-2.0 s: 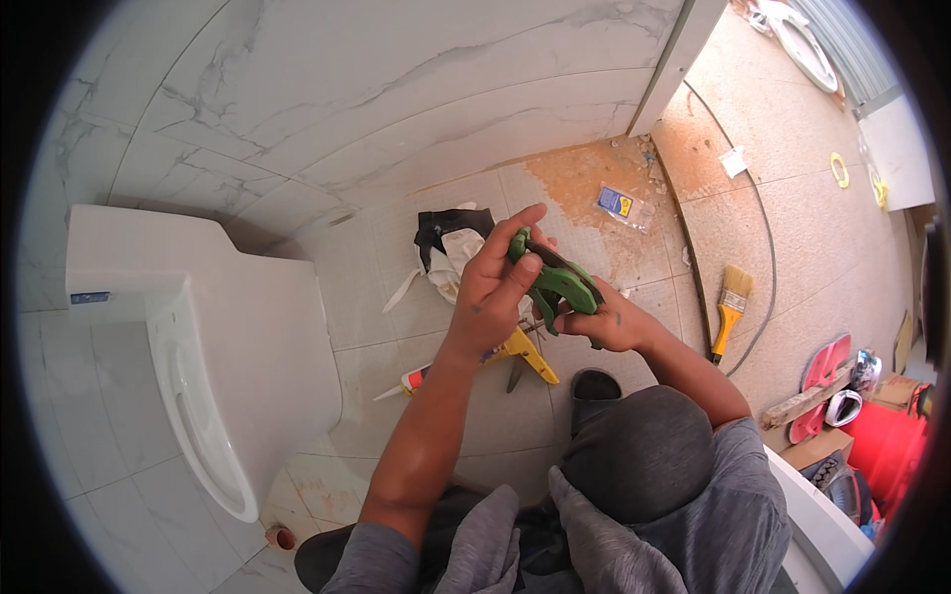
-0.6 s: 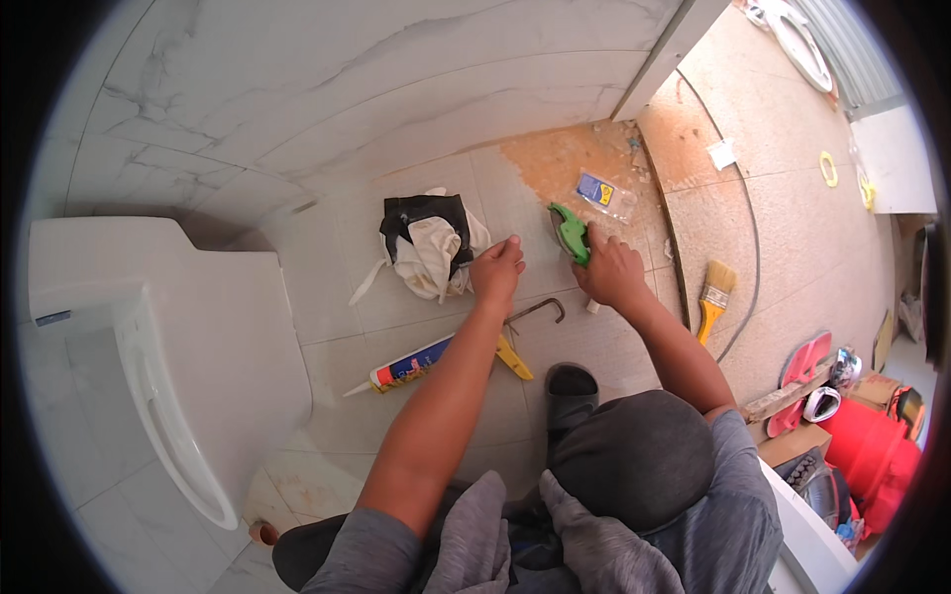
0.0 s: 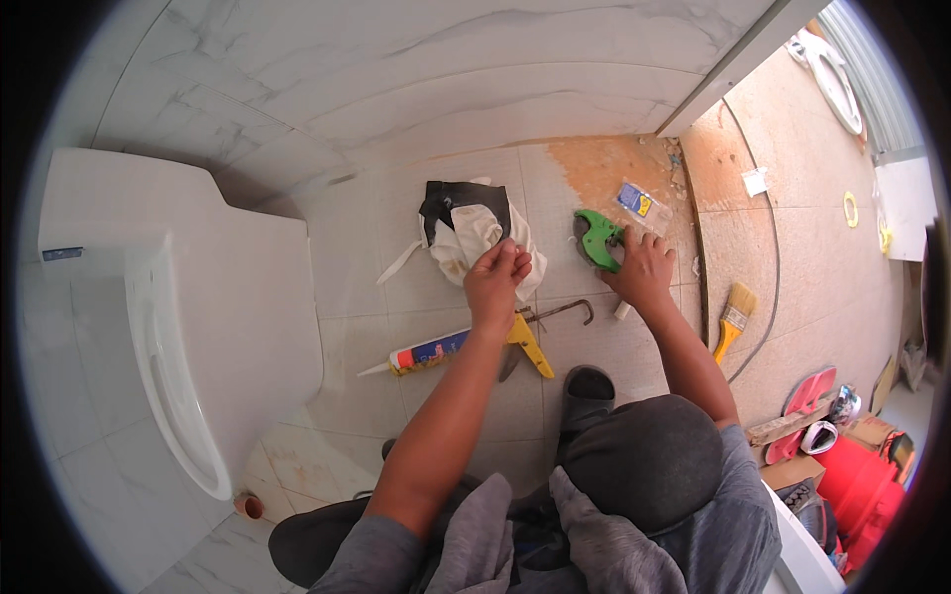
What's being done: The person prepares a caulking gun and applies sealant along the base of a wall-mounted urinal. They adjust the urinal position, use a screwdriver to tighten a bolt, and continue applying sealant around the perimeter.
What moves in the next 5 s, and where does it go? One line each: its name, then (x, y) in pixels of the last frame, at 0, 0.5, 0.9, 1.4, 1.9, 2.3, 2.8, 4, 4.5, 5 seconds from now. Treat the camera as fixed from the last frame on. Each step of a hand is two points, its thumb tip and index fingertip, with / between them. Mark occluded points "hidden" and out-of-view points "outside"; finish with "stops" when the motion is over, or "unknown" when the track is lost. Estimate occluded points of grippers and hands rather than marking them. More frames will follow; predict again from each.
small white plastic shim: hidden (530, 261) (492, 256) hidden hidden hidden hidden hidden hidden hidden
left hand: (509, 243)/(514, 243) (511, 252)/(524, 252) (477, 266)/(481, 268) (140, 427)/(146, 430) (155, 422)/(170, 429) (155, 420)/(168, 431) (156, 420)/(169, 433) (154, 421)/(169, 434) (157, 427)/(168, 431) (183, 374)/(166, 361)
right hand: (605, 274)/(631, 228) (536, 279)/(531, 258) (501, 252)/(498, 246) (352, 211)/(350, 212) (324, 222)/(323, 222) (319, 221)/(325, 219) (327, 218)/(329, 219) (320, 226)/(329, 214) (351, 220)/(355, 217) (668, 431)/(654, 425)

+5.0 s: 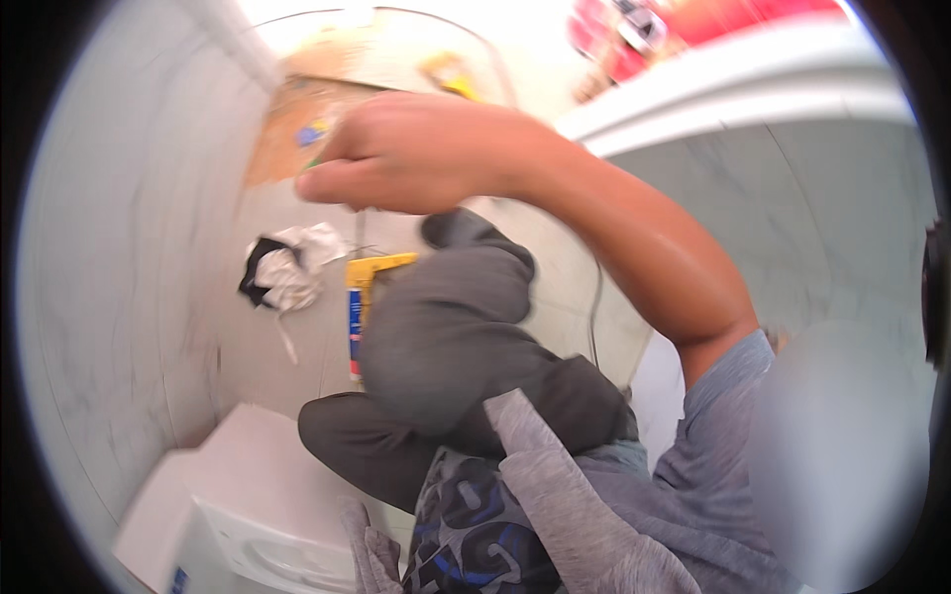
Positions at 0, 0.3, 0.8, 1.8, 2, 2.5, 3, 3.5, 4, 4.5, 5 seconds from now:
yellow caulking gun: (357, 304) (357, 304) (357, 304) (357, 304) (357, 304) (357, 304) (372, 326) (239, 254) (259, 223) stops
left hand: (331, 564)/(320, 574) (266, 521)/(248, 527) (247, 521)/(231, 524) outside outside outside outside/(387, 590) outside/(386, 588) outside/(391, 593) outside/(375, 588) (384, 583)/(385, 584)
right hand: (335, 199)/(373, 199) (649, 300)/(649, 305) (544, 456)/(544, 451) (311, 278)/(299, 282) (349, 319)/(336, 328) (368, 286)/(337, 304) (389, 320)/(362, 331) (268, 240)/(243, 247) (272, 233)/(252, 236) (250, 273)/(241, 268) (278, 305)/(270, 312)

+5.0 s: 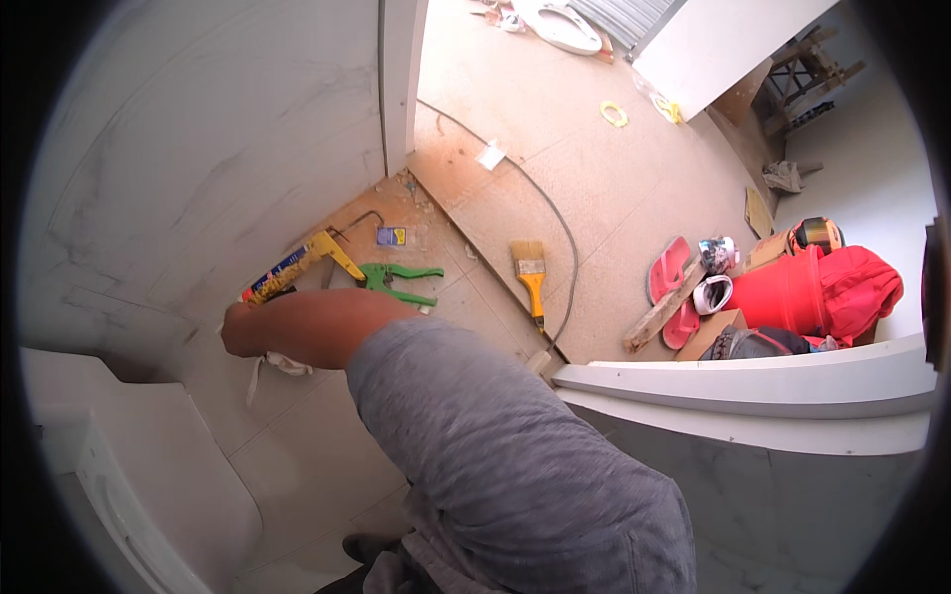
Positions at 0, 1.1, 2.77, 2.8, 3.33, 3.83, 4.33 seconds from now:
yellow caulking gun: (291, 269) (268, 285) (285, 273) stops
left hand: outside outside outside outside outside outside outside/(168, 588)
right hand: (262, 344)/(252, 342) (293, 287)/(297, 270) (317, 365)/(310, 363) (319, 364)/(313, 362) (315, 357)/(309, 351) (310, 367)/(308, 368) (396, 219)/(410, 201)

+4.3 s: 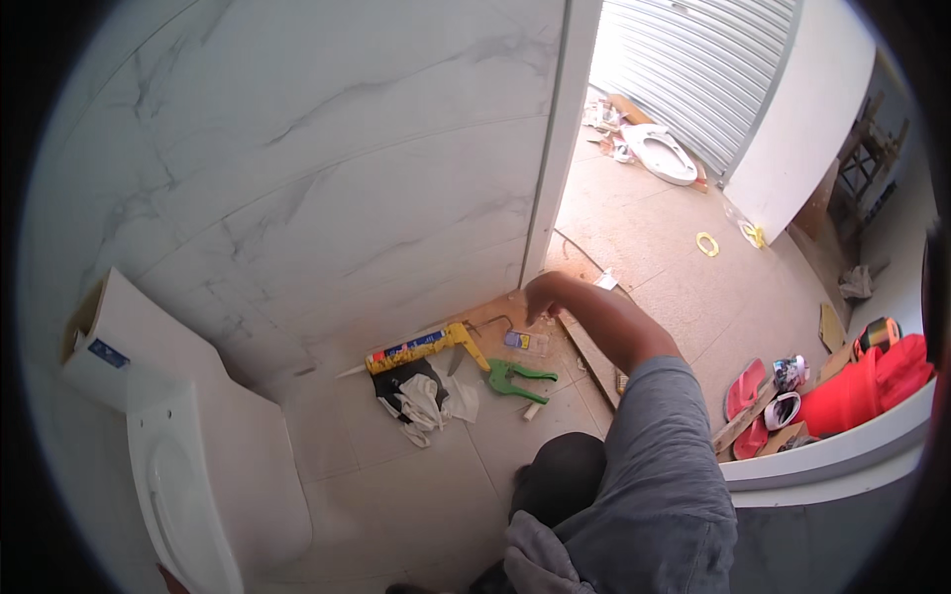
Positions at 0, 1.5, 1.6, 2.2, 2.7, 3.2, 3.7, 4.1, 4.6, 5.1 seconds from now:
dark-handled screwdriver: hidden (651, 113) (652, 114) (617, 224) (323, 392) (316, 409) stops
left hand: (158, 557)/(163, 554) (152, 514)/(142, 518) (152, 515)/(142, 519) (155, 520)/(144, 525) (155, 525)/(147, 538) (150, 531)/(154, 539) (148, 532)/(152, 539) (147, 535)/(152, 542) (146, 539)/(152, 544) (137, 512)/(130, 511)
right hand: (530, 328)/(541, 315) (628, 121)/(667, 121) (630, 120)/(666, 121) (619, 216)/(612, 205) (324, 385)/(332, 373) (320, 403)/(335, 394) stops

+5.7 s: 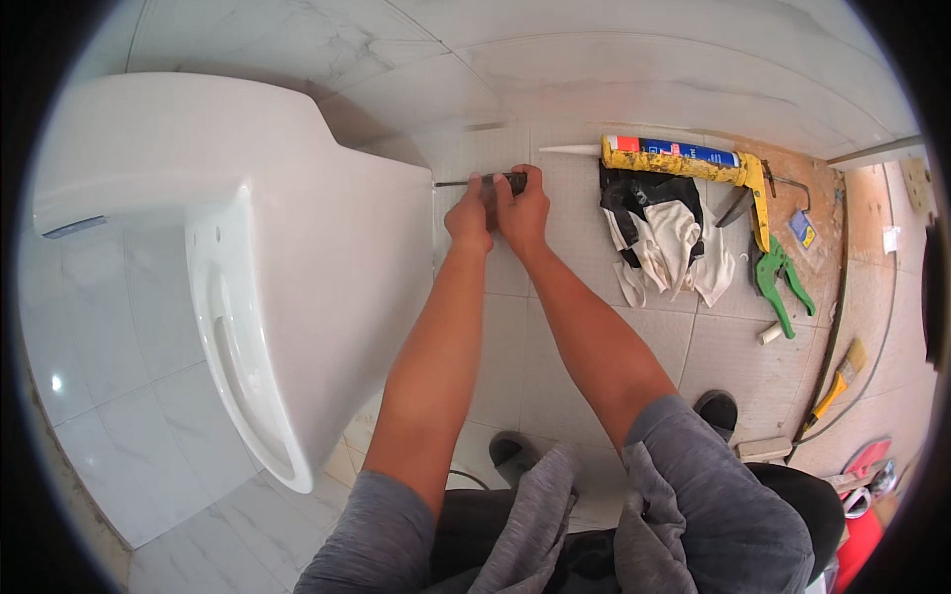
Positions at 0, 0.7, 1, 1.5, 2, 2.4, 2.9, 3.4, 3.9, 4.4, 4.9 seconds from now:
left hand: (476, 173)/(484, 189) (481, 174)/(482, 191) (480, 174)/(479, 195) (478, 175)/(478, 197) (479, 173)/(488, 194) (127, 404)/(146, 370) (205, 387)/(219, 381) (199, 364)/(210, 363) (195, 364)/(208, 365) (197, 362)/(212, 363) (198, 362)/(216, 361)
right hand: (500, 179)/(517, 170) (585, 161)/(578, 183) (572, 164)/(570, 187) (576, 165)/(576, 187) (509, 198)/(502, 181) (511, 187)/(498, 167) (509, 184)/(501, 164) (505, 185)/(500, 167) (506, 187)/(502, 169) (500, 186)/(497, 169) (496, 184)/(493, 171)

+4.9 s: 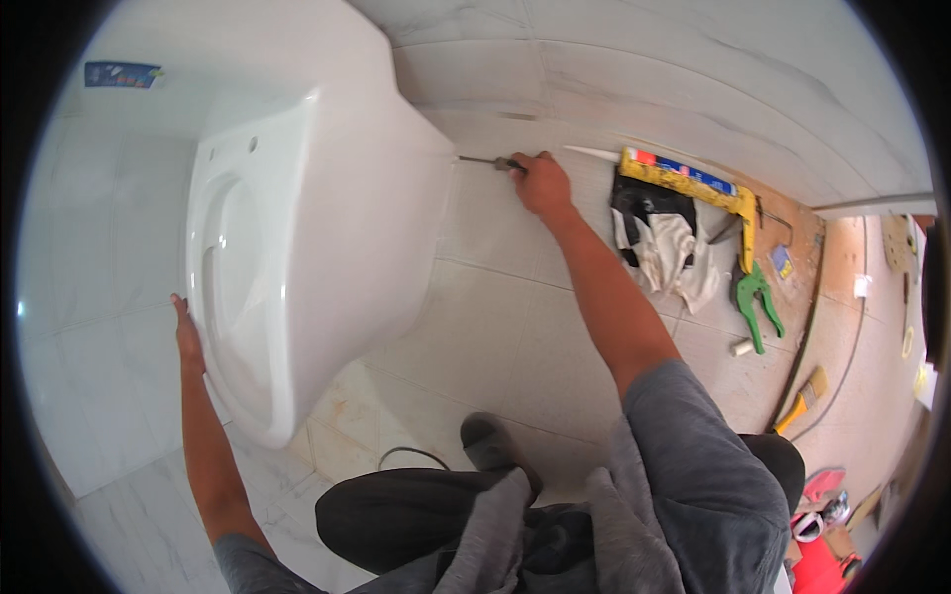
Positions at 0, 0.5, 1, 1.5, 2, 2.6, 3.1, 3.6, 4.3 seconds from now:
black and white rag: (661, 242) (661, 242) (665, 246) (641, 244) (626, 261) (608, 269) (622, 267) (623, 272) (629, 263)
dark-handled screwdriver: (501, 163) (579, 171) hidden hidden hidden (674, 203) (706, 213) (691, 272) (717, 281)
left hand: (174, 295)/(190, 301) (153, 295)/(150, 292) (657, 223)/(645, 226) (614, 238)/(612, 229) (586, 310)/(591, 283) (618, 280)/(614, 238) (643, 283)/(643, 232) (674, 293)/(675, 244) (672, 277)/(673, 244)
right hand: (513, 172)/(511, 159) (600, 184)/(599, 170) (711, 214)/(713, 195) (690, 198)/(695, 180) (696, 191)/(698, 169) (656, 226)/(658, 204) (679, 230)/(684, 238) (697, 301)/(703, 277) (734, 301)/(726, 272)

